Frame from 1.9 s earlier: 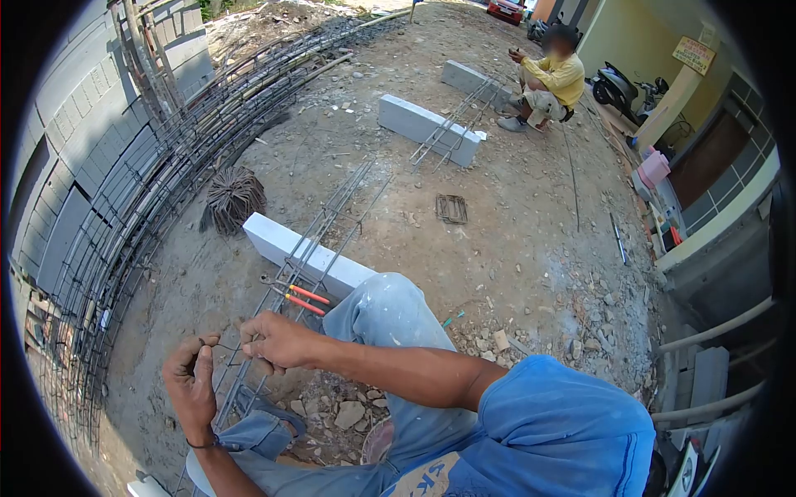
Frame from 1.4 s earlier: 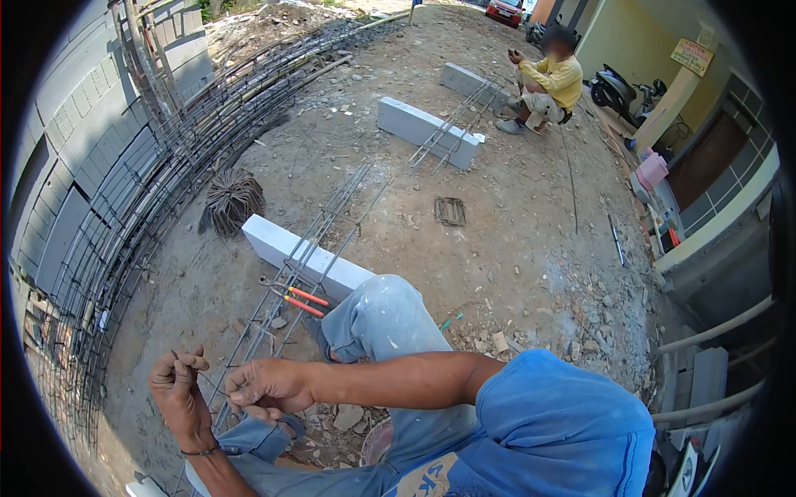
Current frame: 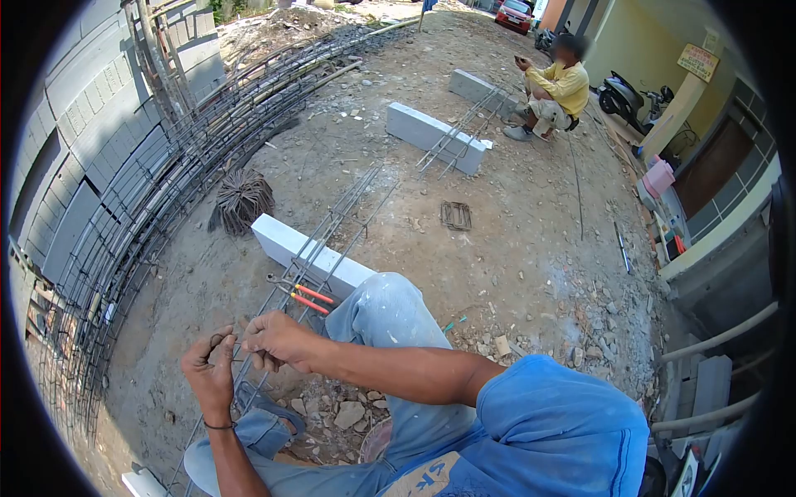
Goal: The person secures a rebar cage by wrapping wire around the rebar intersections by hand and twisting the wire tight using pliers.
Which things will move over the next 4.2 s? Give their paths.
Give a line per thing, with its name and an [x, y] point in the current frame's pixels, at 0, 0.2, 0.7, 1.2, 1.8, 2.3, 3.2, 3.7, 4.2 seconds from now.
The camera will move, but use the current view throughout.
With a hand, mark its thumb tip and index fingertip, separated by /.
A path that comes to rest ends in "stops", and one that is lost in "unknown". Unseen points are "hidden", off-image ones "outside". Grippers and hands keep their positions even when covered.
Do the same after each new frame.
short piece of tie wire: [238, 342] [212, 329] [225, 339] [226, 329] [206, 356] [197, 382] [178, 424] stops
left hand: [226, 338]/[225, 333] [216, 330]/[221, 332] [225, 335]/[230, 336] [217, 330]/[220, 325] [195, 343]/[206, 344] [182, 361]/[192, 362] [164, 413]/[172, 407] [154, 406]/[156, 394] [140, 411]/[153, 413]
right hand: [242, 341]/[247, 349] [230, 336]/[229, 334] [237, 356]/[235, 348] [235, 322]/[238, 323] [216, 352]/[214, 354] [206, 393]/[207, 392] [178, 427]/[175, 422] [176, 409]/[175, 402] [177, 411]/[174, 406]

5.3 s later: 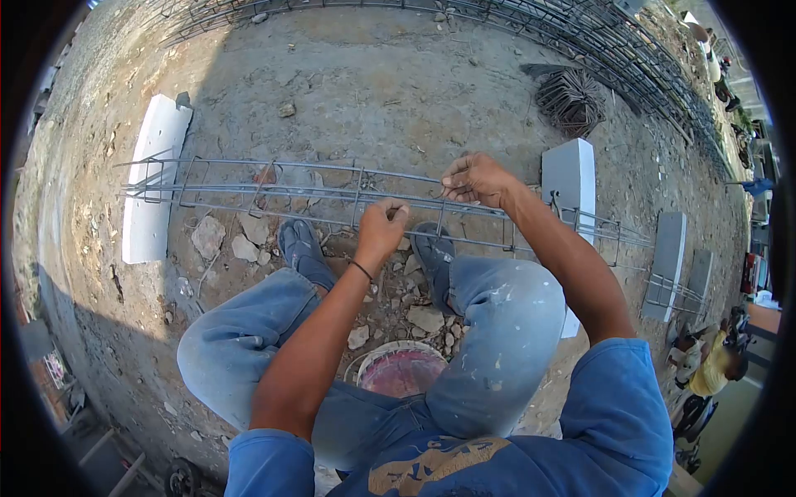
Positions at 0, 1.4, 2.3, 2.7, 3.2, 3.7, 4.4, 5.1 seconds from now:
short piece of tie wire: [442, 194] hidden [448, 174] [448, 175] [445, 173] [453, 173] [452, 180] [449, 185]
left hand: [405, 209]/[405, 209] [444, 182]/[440, 177] [443, 182]/[433, 164] [445, 183]/[435, 164] [439, 183]/[442, 175] stops
right hand: [443, 180]/[445, 181] [452, 175]/[454, 167] [455, 181]/[451, 174] [448, 169]/[448, 169] [448, 163]/[448, 167] [462, 173]/[462, 173] [465, 196]/[461, 182] [455, 190]/[468, 180]

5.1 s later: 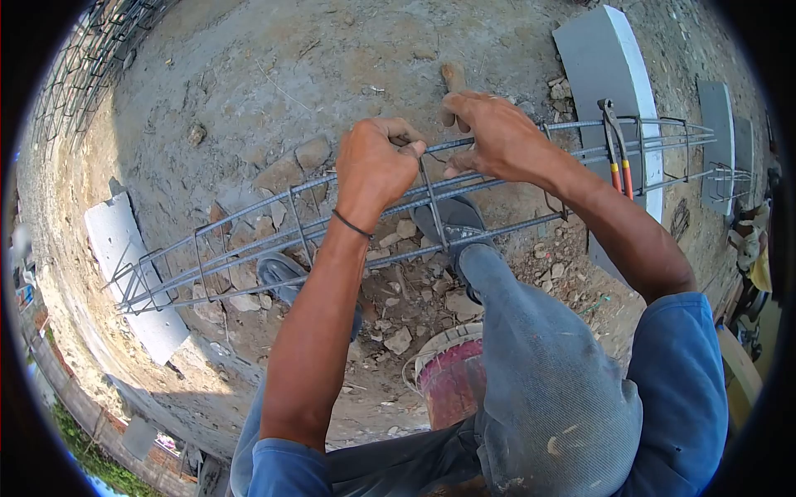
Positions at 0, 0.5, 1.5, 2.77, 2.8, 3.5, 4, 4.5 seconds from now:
pliers with red and yellow handles: [618, 159] [618, 159] [618, 159] [618, 159] [618, 159] [618, 159] [619, 155] [633, 130]
short piece of tie wire: [432, 155] [418, 149] [417, 136] [413, 148] [413, 148] [413, 146] hidden hidden
left hand: [416, 149]/[415, 143] [415, 147]/[414, 142] [409, 130]/[406, 131] [403, 184]/[382, 160] [408, 187]/[388, 162] [423, 151]/[397, 151] [424, 134]/[404, 148] [417, 140]/[405, 147]
right hand: [445, 159]/[461, 130] [432, 146]/[433, 136] [431, 137]/[424, 131] [413, 134]/[407, 125] [410, 134]/[409, 125] [627, 134]/[629, 132] [606, 182]/[631, 170] [625, 151]/[635, 154]

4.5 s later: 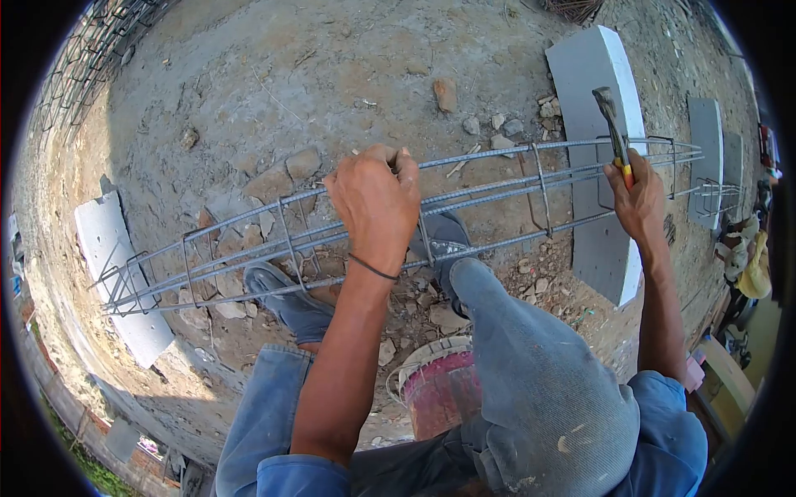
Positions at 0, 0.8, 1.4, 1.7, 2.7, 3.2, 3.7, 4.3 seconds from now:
pliers with red and yellow handles: [619, 150] [387, 99] [363, 107] [357, 114] [411, 137] [363, 167] [341, 183] [280, 193]
short piece of tie wire: hidden [403, 161] [398, 166] [395, 166] [425, 158] [403, 167] [396, 171] [371, 183]
left hand: [407, 157]/[395, 163] [413, 199]/[382, 167] [413, 198]/[383, 166] [412, 199]/[382, 167] [411, 202]/[376, 172] [405, 205]/[370, 178] stops
right hand: [611, 171]/[621, 173] [454, 66]/[399, 59] [430, 51]/[385, 74] [417, 59]/[392, 70] [482, 130]/[487, 115] [483, 107]/[461, 89] [447, 111]/[474, 85] [420, 81]/[358, 83]

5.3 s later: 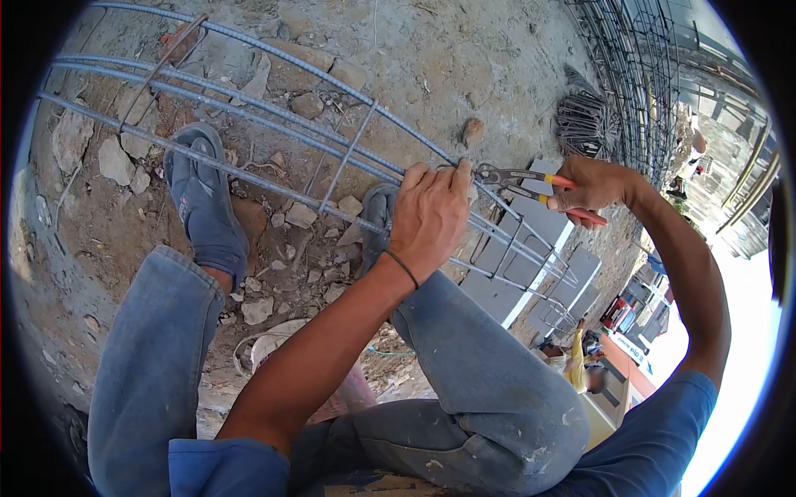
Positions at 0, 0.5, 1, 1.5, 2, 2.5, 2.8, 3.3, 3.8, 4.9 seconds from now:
pliers with red and yellow handles: [544, 190] [541, 175] [541, 202] [554, 242] [548, 291] [538, 283] [532, 278] [523, 271] stops
pink and white plastic bucket: [333, 388] [333, 388] [333, 388] [333, 388] [333, 388] [333, 388] [333, 388] [333, 388] [300, 410] [192, 337]
left hand: [464, 201]/[465, 162] [462, 202]/[463, 163] [462, 201]/[464, 163] [467, 202]/[470, 163] [459, 228]/[465, 181] unknown
right hand: [552, 202]/[570, 213] [560, 188]/[555, 154] [559, 187]/[559, 225] [550, 267]/[525, 253] [532, 301]/[529, 291] [466, 307]/[487, 295] [399, 367]/[405, 349] [387, 393]/[378, 393] [351, 425]/[350, 417] [296, 385]/[291, 387]

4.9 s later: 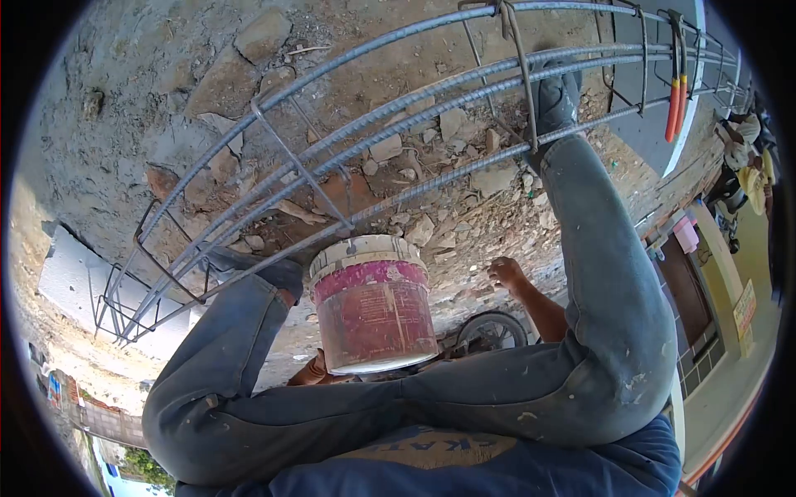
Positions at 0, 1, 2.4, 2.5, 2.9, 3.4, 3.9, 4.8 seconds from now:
pink and white plastic bucket: [372, 306] [387, 333] stops
long piece of tie wire: hidden hidden [600, 425] [636, 410] [683, 374] [656, 459] [646, 447] outside
left hand: [306, 335]/[326, 328] [229, 373]/[228, 355] outside outside outside outside outside outside
right hand: [491, 266]/[488, 269] [495, 246]/[494, 239] [597, 429]/[599, 430] [644, 414]/[648, 413] [674, 378]/[681, 371] [681, 400]/[688, 401] [643, 469]/[642, 486] [487, 455]/[486, 452]

